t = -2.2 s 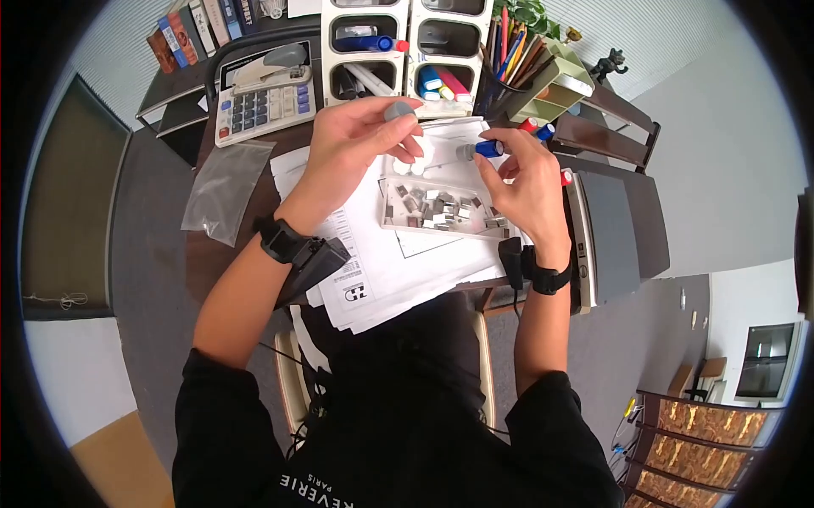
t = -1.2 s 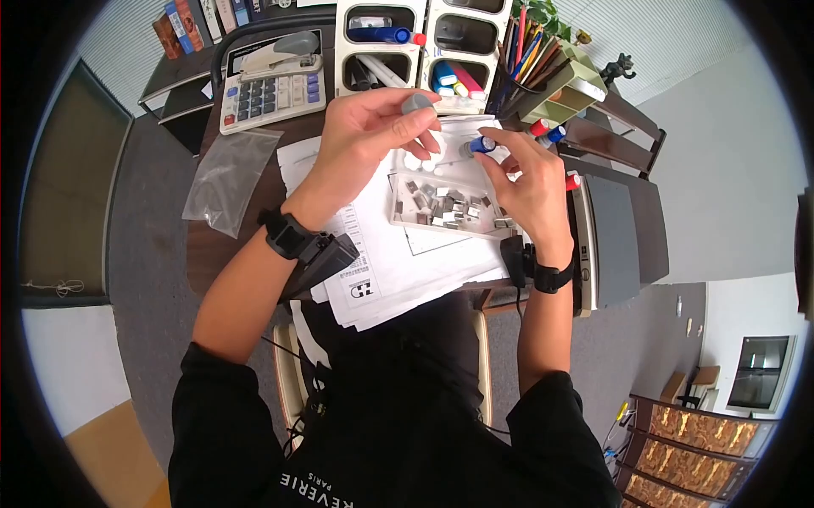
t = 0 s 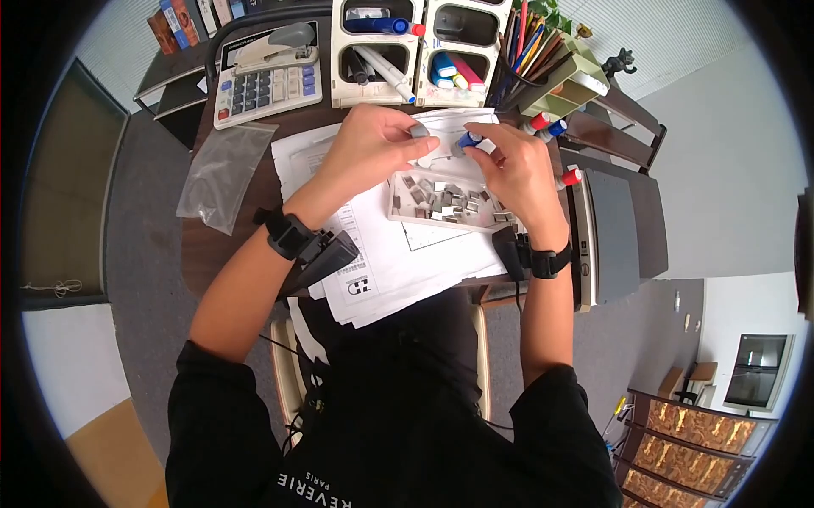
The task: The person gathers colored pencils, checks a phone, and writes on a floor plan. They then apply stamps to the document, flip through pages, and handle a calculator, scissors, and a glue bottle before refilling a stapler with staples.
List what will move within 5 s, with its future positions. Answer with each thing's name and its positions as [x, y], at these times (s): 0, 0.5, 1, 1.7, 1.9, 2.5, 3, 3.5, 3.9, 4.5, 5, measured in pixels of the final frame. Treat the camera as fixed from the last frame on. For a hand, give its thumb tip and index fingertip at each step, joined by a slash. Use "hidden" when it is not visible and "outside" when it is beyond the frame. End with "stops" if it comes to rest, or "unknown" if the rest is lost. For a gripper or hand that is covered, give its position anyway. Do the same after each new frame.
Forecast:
blue stamp: [468, 141] [511, 135] [502, 143] [483, 144] [488, 143] [530, 151] [509, 150] [498, 150] [523, 149] [500, 199] [481, 212]
gray stamp cap: [418, 131] [419, 127] [419, 123] [417, 131] [416, 130] [418, 123] [421, 123] [420, 126] [421, 124] [430, 172] [430, 194]
left hand: [433, 142]/[431, 141] [435, 139]/[430, 137] [435, 138]/[434, 129] [431, 145]/[427, 143] [430, 144]/[426, 142] [437, 137]/[434, 128] [438, 140]/[436, 129] [436, 141]/[432, 129] [439, 138]/[434, 132] [448, 190]/[458, 160] [443, 212]/[459, 185]
right hand: [474, 149]/[475, 129] [512, 147]/[524, 125] [507, 155]/[515, 132] [487, 156]/[488, 134] [493, 157]/[496, 134] [534, 162]/[547, 139] [513, 161]/[520, 138] [502, 159]/[505, 137] [524, 161]/[533, 139] [498, 211]/[523, 198] [488, 226]/[513, 213]

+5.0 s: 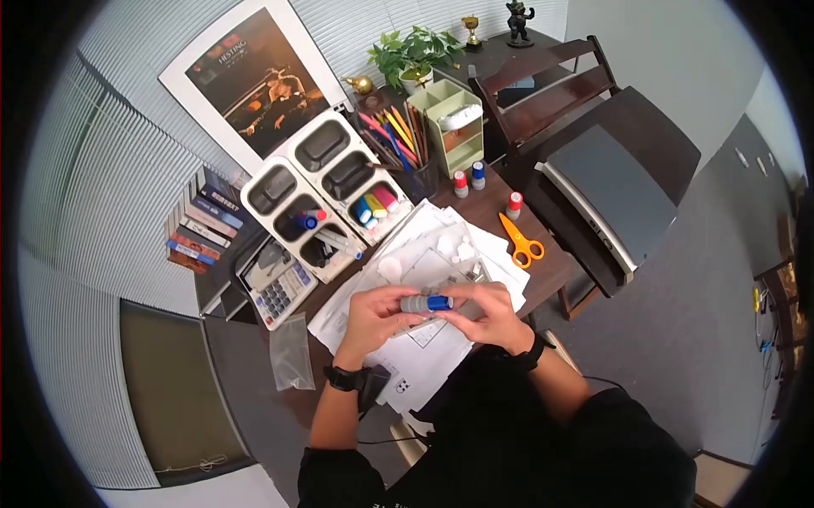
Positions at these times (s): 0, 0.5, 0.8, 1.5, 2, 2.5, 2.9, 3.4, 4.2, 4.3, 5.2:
blue stamp: [436, 304] [434, 304] [438, 296] [478, 201] [481, 209] stops
gray stamp cap: [411, 304] [417, 304] [420, 296] [456, 251] [481, 218] stops
left hand: [416, 317]/[417, 291] [417, 316]/[422, 294] [419, 315]/[421, 289] [344, 271]/[354, 265] stops
right hand: [441, 314]/[448, 296] [432, 320]/[450, 308] [435, 315]/[448, 300] [475, 219]/[482, 202] [530, 250]/[533, 246] [535, 251]/[536, 246] [531, 226]/[533, 218] [454, 149]/[457, 144] [466, 142]/[457, 138] [464, 141]/[455, 136] [452, 138]/[466, 138]

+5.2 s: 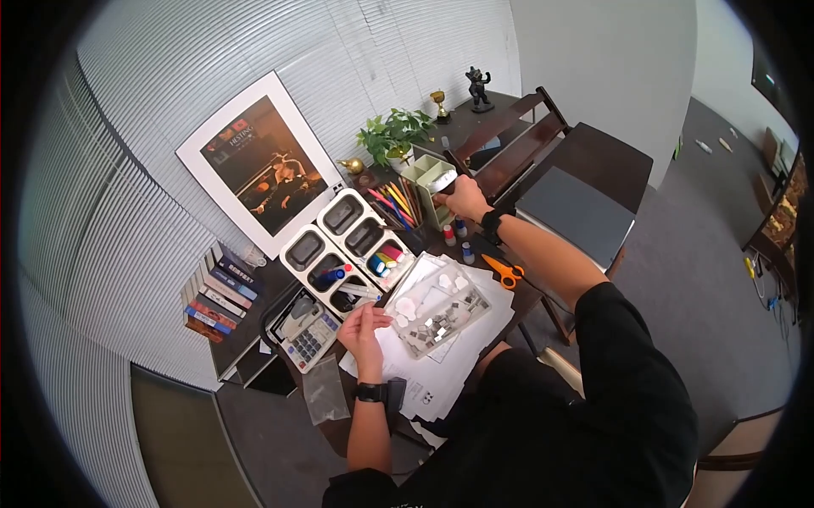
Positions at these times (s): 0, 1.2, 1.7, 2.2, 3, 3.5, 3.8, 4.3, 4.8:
orange scissors: [505, 271] [505, 271] [505, 271] [505, 271] [506, 271] [439, 365] [439, 368] [447, 369] [448, 322]
clear glue bottle with orange label: hidden hidden [475, 196] [416, 323] [392, 322] [395, 322] [387, 320] [389, 322] [419, 327]
orange outer glue cap: hidden hidden [450, 191] [400, 307] [383, 298] [388, 298] [376, 297] [376, 299] [398, 316]
left hand: [366, 306]/[373, 303] [369, 307]/[377, 304] [377, 309]/[385, 306] [408, 325]/[412, 307] [377, 311]/[395, 296] [380, 309]/[398, 295] [371, 308]/[388, 294] [383, 314]/[388, 297] [414, 330]/[413, 314]
right hand: [437, 200]/[447, 199] [442, 196]/[448, 196] [476, 198]/[480, 195] [437, 333]/[431, 319] [515, 286]/[511, 274] [471, 319]/[464, 311] [454, 354]/[433, 352] [455, 358]/[435, 356] [435, 339]/[434, 318]

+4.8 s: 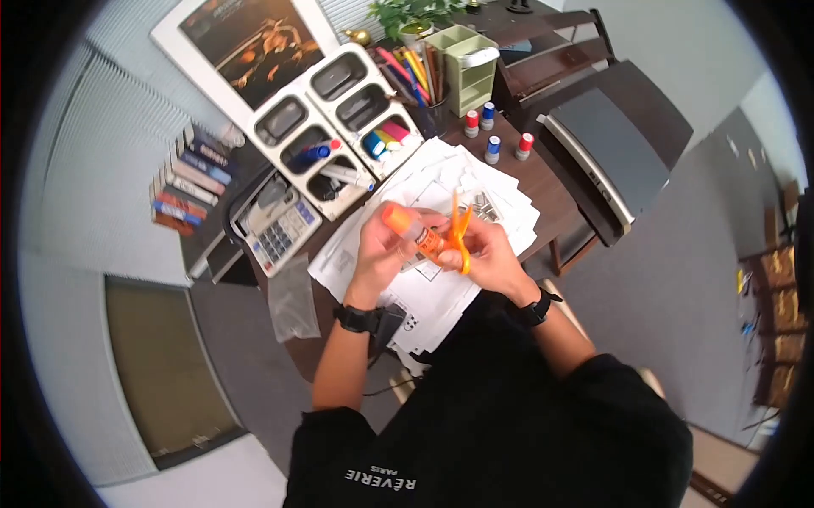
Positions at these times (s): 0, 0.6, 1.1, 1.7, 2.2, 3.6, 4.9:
orange scissors: [458, 234] [455, 254] [459, 265] [458, 253] [481, 248] [465, 271] [474, 255]
clear glue bottle with orange label: [424, 237] [432, 245] [436, 242] [445, 243] [452, 235] [439, 252] [430, 248]
orange outer glue cap: [397, 218] [405, 231] [407, 230] [408, 229] [389, 225] hidden [405, 251]
small orange glue applicator tip: hidden hidden hidden hidden [425, 215] [412, 235] [399, 236]
left hand: [418, 243]/[417, 219] [407, 238]/[419, 212] [418, 232]/[412, 212] [422, 234]/[421, 216] [402, 236]/[397, 217] [419, 243]/[425, 227] [401, 252]/[403, 237]
right hand: [442, 257]/[444, 227] [441, 270]/[436, 246] [438, 266]/[448, 244] [444, 260]/[448, 232] [444, 256]/[453, 224] [439, 271]/[444, 240] [435, 270]/[436, 236]

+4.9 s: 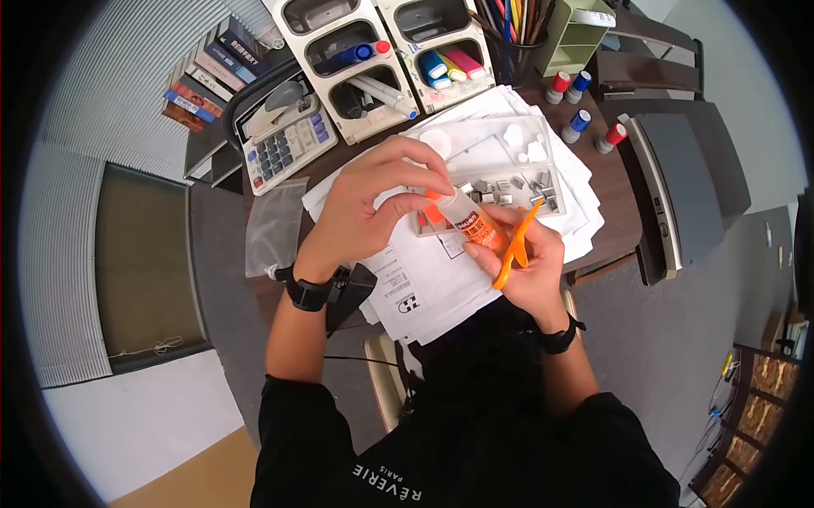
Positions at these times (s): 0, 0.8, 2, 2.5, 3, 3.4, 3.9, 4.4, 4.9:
orange scissors: [516, 245] [527, 242] [538, 242] [547, 246] [548, 244] [537, 247] [541, 249] [545, 250] [538, 257]
clear glue bottle with orange label: [471, 221] [479, 211] [497, 227] [513, 246] [511, 242] [484, 216] [480, 223] [481, 227] [477, 231]
small orange glue applicator tip: [435, 192] [416, 161] [442, 204] [436, 187] [438, 190] [443, 187] [445, 180] stops
left hand: [431, 214]/[441, 194] [421, 175]/[419, 161] [444, 224]/[445, 191] [437, 210]/[443, 175] [439, 214]/[444, 177] [440, 210]/[446, 175] [440, 196]/[445, 171] stops
right hand: [466, 251]/[482, 206] [474, 247]/[492, 203] [487, 249]/[502, 206] [511, 265]/[510, 215] [506, 258]/[510, 212] [482, 259]/[497, 207] [490, 260]/[498, 209] [520, 283]/[506, 209] [485, 298]/[500, 214]

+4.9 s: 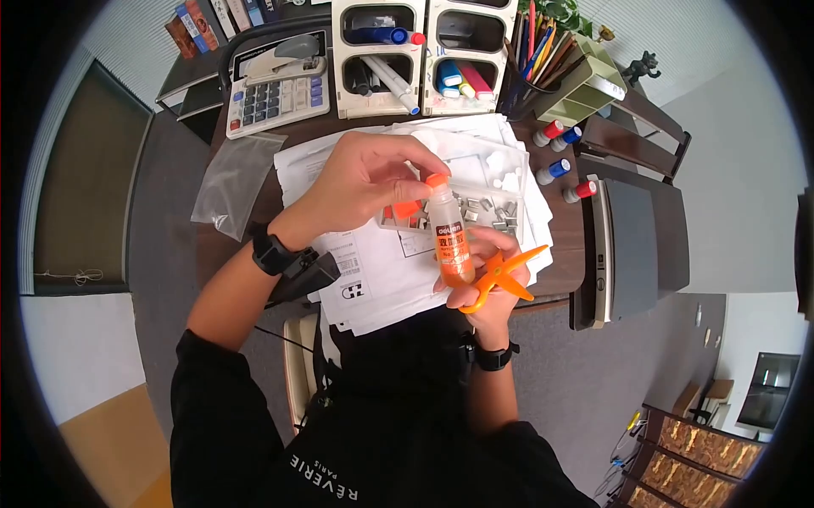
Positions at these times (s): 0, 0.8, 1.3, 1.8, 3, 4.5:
orange scissors: [499, 274] [497, 273] [497, 268] [502, 275] [484, 274] [477, 278]
clear glue bottle with orange label: [450, 236] [448, 235] [462, 220] [452, 214] [443, 215] [437, 218]
small orange glue applicator tip: [438, 180] [436, 181] [434, 183] [429, 165] hidden [426, 166]
left hand: [427, 196]/[438, 178] [427, 195]/[440, 176] [428, 198]/[439, 174] [424, 178]/[434, 158] [423, 165]/[425, 163] [424, 166]/[436, 162]
right hand: [443, 300]/[471, 227] [435, 294]/[469, 228] [443, 251]/[483, 223] [451, 256]/[482, 227] [431, 255]/[472, 226] [422, 259]/[461, 227]

